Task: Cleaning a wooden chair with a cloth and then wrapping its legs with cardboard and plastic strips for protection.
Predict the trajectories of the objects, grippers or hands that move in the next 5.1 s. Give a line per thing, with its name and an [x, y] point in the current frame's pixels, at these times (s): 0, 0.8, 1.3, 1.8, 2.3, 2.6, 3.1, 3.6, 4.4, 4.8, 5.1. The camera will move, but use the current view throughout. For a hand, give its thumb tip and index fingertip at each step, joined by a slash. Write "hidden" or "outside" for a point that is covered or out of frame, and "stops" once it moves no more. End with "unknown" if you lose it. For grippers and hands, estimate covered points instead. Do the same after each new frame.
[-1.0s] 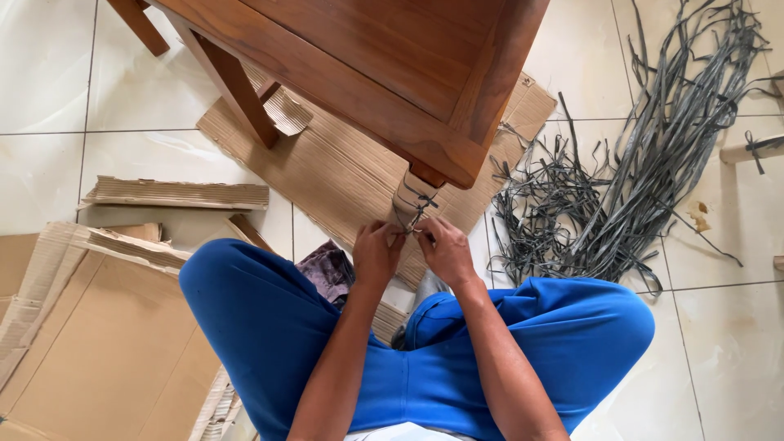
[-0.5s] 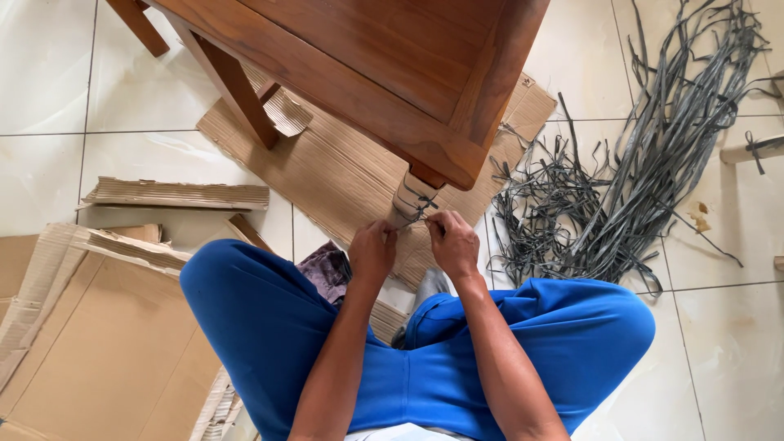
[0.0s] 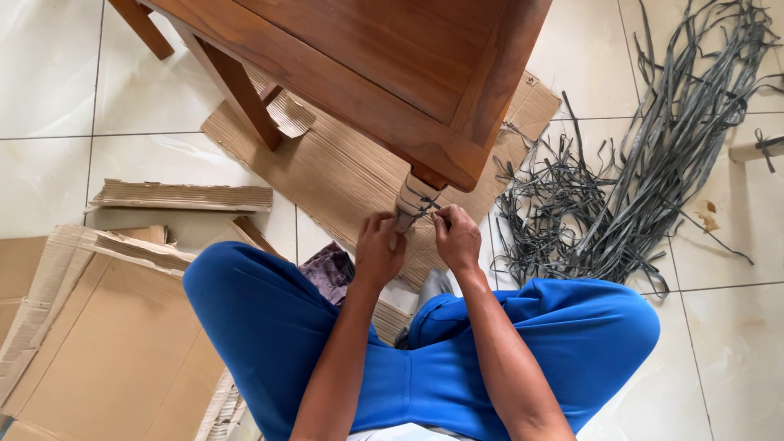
left hand: [400, 235]/[399, 233] [400, 233]/[406, 230] [395, 225]/[404, 226] [397, 235]/[404, 228] [408, 236]/[408, 233] [407, 224]/[408, 223] [411, 227]/[406, 226] stops
right hand: [438, 220]/[438, 217] [432, 223]/[427, 216] [432, 222]/[425, 217] [423, 227]/[422, 220] [414, 231]/[410, 225] [417, 227]/[416, 223] [416, 237]/[413, 230] [413, 239]/[413, 230] [420, 228]/[419, 225] stops

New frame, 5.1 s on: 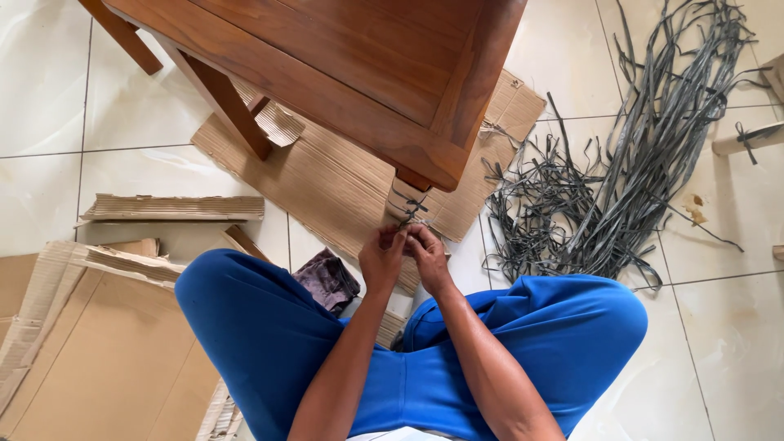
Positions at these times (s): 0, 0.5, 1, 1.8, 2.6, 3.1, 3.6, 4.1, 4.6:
left hand: [402, 234]/[396, 231] [395, 229]/[394, 229] [397, 226]/[396, 225] [396, 240]/[392, 228] outside unknown
right hand: [407, 236]/[403, 229] [402, 238]/[404, 232] [402, 240]/[402, 240] [399, 254]/[403, 244] [391, 291]/[391, 286] [399, 292]/[399, 285] [462, 269]/[461, 264] [499, 280]/[499, 273] [456, 248]/[453, 246]

